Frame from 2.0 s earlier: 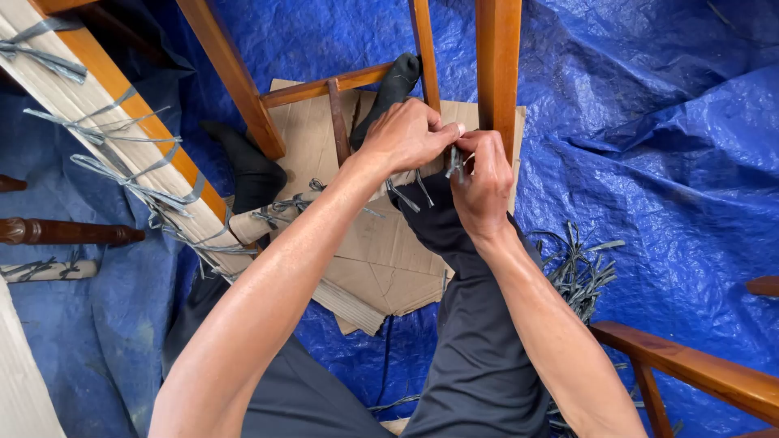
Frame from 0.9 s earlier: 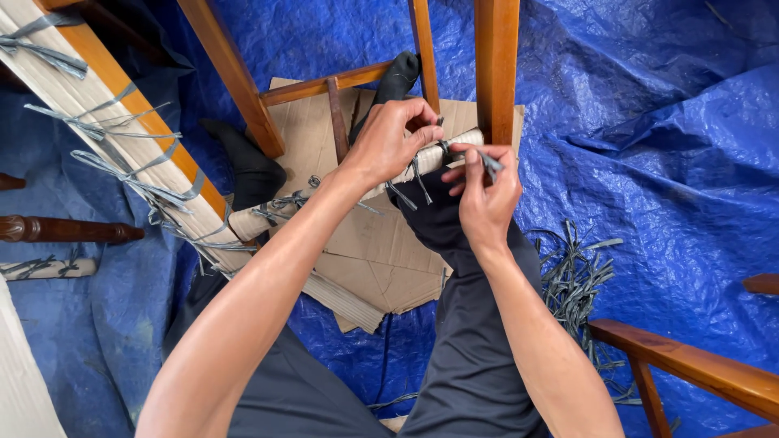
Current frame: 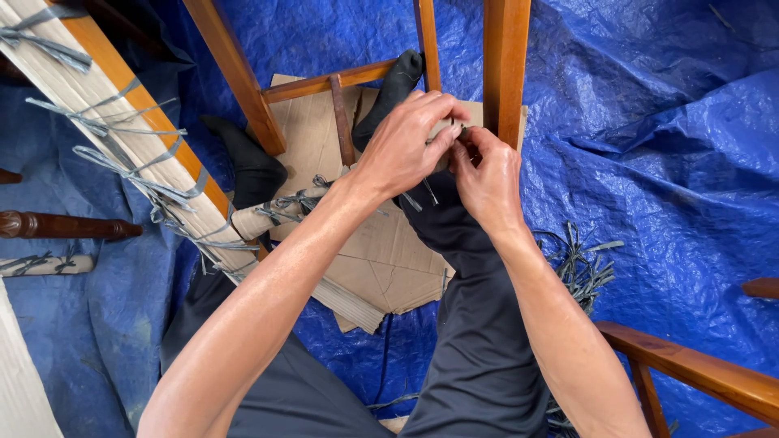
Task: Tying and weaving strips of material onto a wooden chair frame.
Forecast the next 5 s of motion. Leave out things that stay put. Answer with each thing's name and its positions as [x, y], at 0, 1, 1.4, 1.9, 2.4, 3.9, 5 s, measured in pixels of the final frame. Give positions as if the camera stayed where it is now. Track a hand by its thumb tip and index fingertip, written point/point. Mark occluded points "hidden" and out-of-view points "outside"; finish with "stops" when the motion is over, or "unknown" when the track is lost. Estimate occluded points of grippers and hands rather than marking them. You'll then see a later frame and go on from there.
gray-blue plastic tie strip: [461, 134] [457, 153] [462, 152] [462, 154] [463, 151] [462, 165] [462, 165]
left hand: [457, 131]/[460, 118] [451, 136]/[460, 117] [461, 142]/[459, 118] [462, 137]/[471, 135] [462, 141]/[462, 140] [401, 404]/[401, 395] [376, 327]/[364, 313]
right hand: [455, 138]/[454, 140] [468, 145]/[462, 148] [470, 149]/[474, 140] [474, 151]/[477, 145] [472, 146]/[480, 146] [484, 214]/[482, 216] [397, 326]/[398, 320]

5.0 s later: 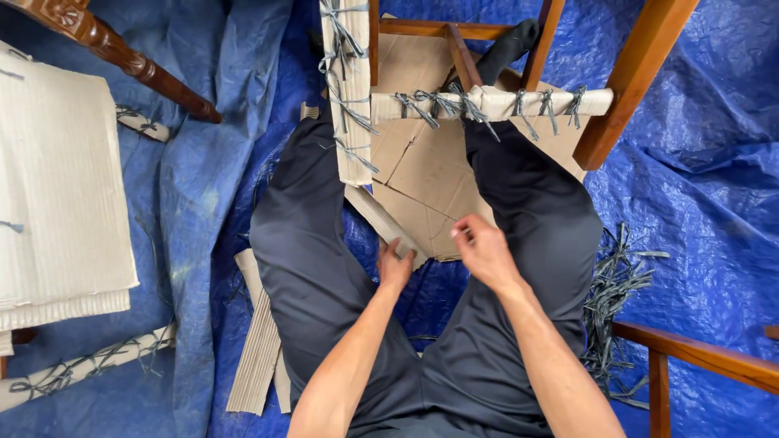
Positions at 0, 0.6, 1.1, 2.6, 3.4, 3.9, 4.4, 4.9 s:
wooden chair with partly wrapped legs: [456, 43] [456, 43] [456, 43] [456, 43] [456, 43] [460, 1] outside [467, 1]
long corrugated cardboard strip: [381, 223] [423, 243] [577, 234] [647, 9] outside outside outside outside
left hand: [412, 253]/[401, 240] [416, 276]/[426, 261] [533, 219]/[536, 207] outside [596, 19]/outside [375, 34]/[325, 31] [367, 43]/[326, 34] [363, 42]/[320, 31]
right hand: [461, 228]/[462, 225] [483, 265]/[456, 240] [631, 260]/[618, 237] outside outside outside outside/[645, 9] [645, 10]/[636, 23]

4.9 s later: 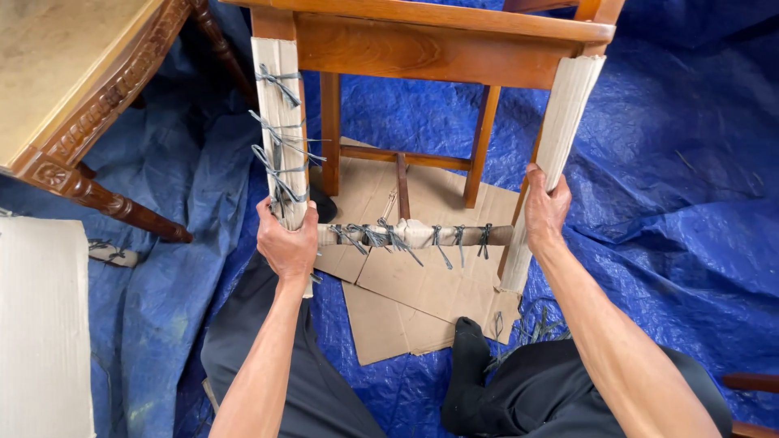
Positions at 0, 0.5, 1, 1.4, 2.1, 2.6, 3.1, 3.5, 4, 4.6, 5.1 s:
long corrugated cardboard strip: [554, 158] [550, 159] [552, 144] [549, 144] [531, 151] [541, 176] [543, 184] [541, 182] [541, 179] [536, 163] [544, 140]
gray-blue plastic tie strip: hidden hidden hidden hidden hidden hidden hidden hidden [615, 341] [644, 257] [608, 163]
left hand: [314, 202]/[277, 196] [315, 198]/[279, 191] [316, 183]/[282, 178] [322, 187]/[282, 177] [444, 250]/[455, 213] [527, 240]/[550, 208] [528, 230]/[545, 209] [529, 224]/[543, 207] [534, 222]/[553, 204] [544, 214]/[555, 200] [555, 192]/[565, 180]
right hand: [532, 167]/[529, 172] [534, 164]/[532, 173] [534, 149]/[534, 162] [530, 147]/[539, 156] [526, 152]/[526, 149] [544, 160]/[542, 158] [549, 389]/[546, 385] [571, 350]/[576, 354] [619, 346]/[616, 346] [653, 262]/[644, 263] [602, 168]/[589, 174]

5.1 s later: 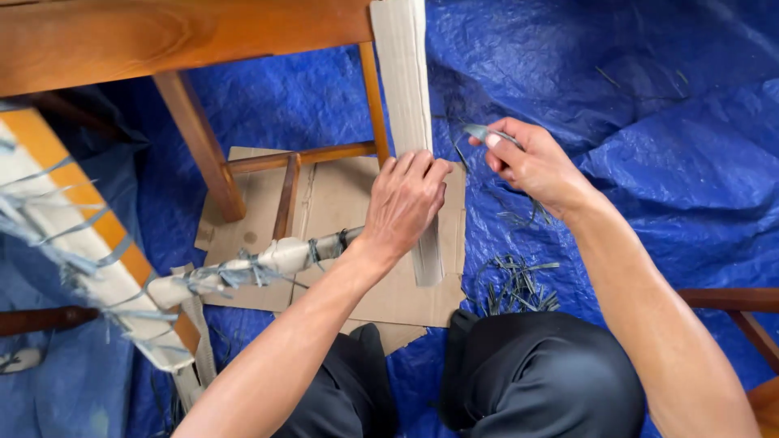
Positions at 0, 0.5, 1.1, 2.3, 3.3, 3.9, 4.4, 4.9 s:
long corrugated cardboard strip: [409, 128] [412, 176] [414, 183] [413, 165] [419, 157] [412, 162] stops
gray-blue plastic tie strip: [491, 137] [473, 237] [472, 272] [433, 174] [406, 198] [418, 205] [426, 206] [421, 216]
left hand: [439, 186]/[444, 171] [434, 194]/[441, 180] [439, 196]/[443, 183] [416, 146]/[395, 118] [408, 208]/[427, 184] [396, 204]/[384, 201] [419, 200]/[407, 198] [412, 218]/[405, 216]
right hand: [485, 145]/[475, 153] [473, 227]/[466, 237] [480, 279]/[477, 275] [428, 163]/[425, 169] [401, 219]/[418, 215] [399, 220]/[445, 188] [415, 207]/[440, 207] [449, 215]/[422, 206]

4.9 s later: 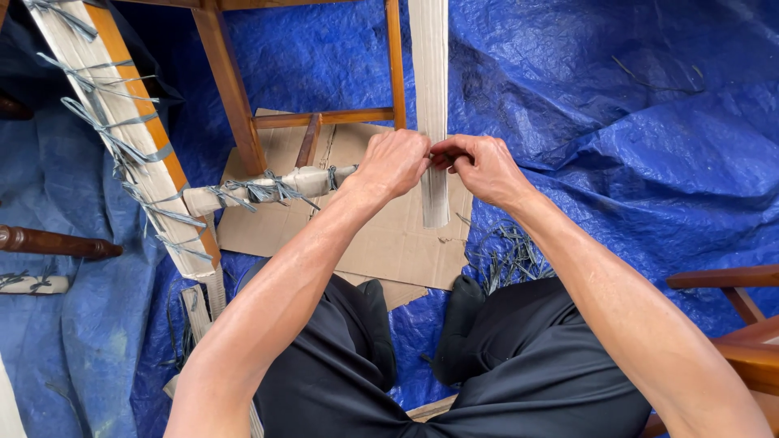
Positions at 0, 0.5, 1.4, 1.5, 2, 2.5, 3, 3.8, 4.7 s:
gray-blue plastic tie strip: [435, 158] [433, 160] [431, 150] [428, 149] [434, 141] [430, 152] [425, 170] [432, 166] [435, 164]
left hand: [426, 161]/[419, 159] [425, 168]/[419, 170] [416, 144]/[426, 143] [412, 147]/[425, 145] [425, 158]/[414, 153] [411, 146]/[425, 141] [420, 156]/[414, 164] [429, 150]/[425, 156] [429, 152]/[427, 143]
right hand: [461, 156]/[436, 148] [438, 154]/[434, 149] [431, 149]/[428, 151] [429, 149]/[428, 153] [430, 148]/[427, 151] [431, 154]/[430, 155] [434, 165]/[434, 158] stops

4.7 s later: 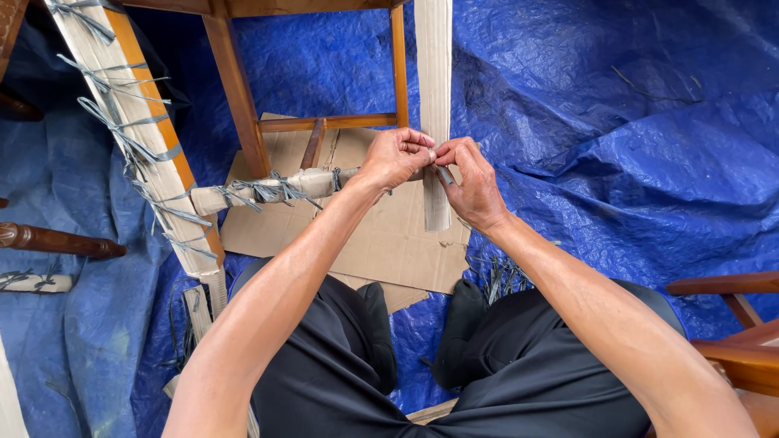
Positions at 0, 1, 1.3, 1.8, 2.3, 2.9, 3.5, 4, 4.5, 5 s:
gray-blue plastic tie strip: [439, 167] [441, 161] [442, 161] [441, 159] [436, 153] [433, 153] [426, 157] [426, 157] [431, 168] [438, 163]
left hand: [433, 155]/[431, 146] [427, 156]/[423, 143] [431, 173]/[438, 147] [428, 161]/[425, 154] [415, 150]/[406, 149] [411, 161]/[403, 158] [420, 171]/[411, 170] [414, 147]/[419, 147] [429, 163]/[430, 157] [432, 163]/[427, 158]
right hand: [438, 169]/[442, 163] [438, 165]/[445, 161] [437, 162]/[443, 161] [438, 158]/[443, 157] [447, 163]/[454, 163] [442, 147]/[450, 150] [431, 151]/[435, 152] [433, 155]/[432, 155] [441, 171]/[436, 165] [446, 166]/[446, 157]

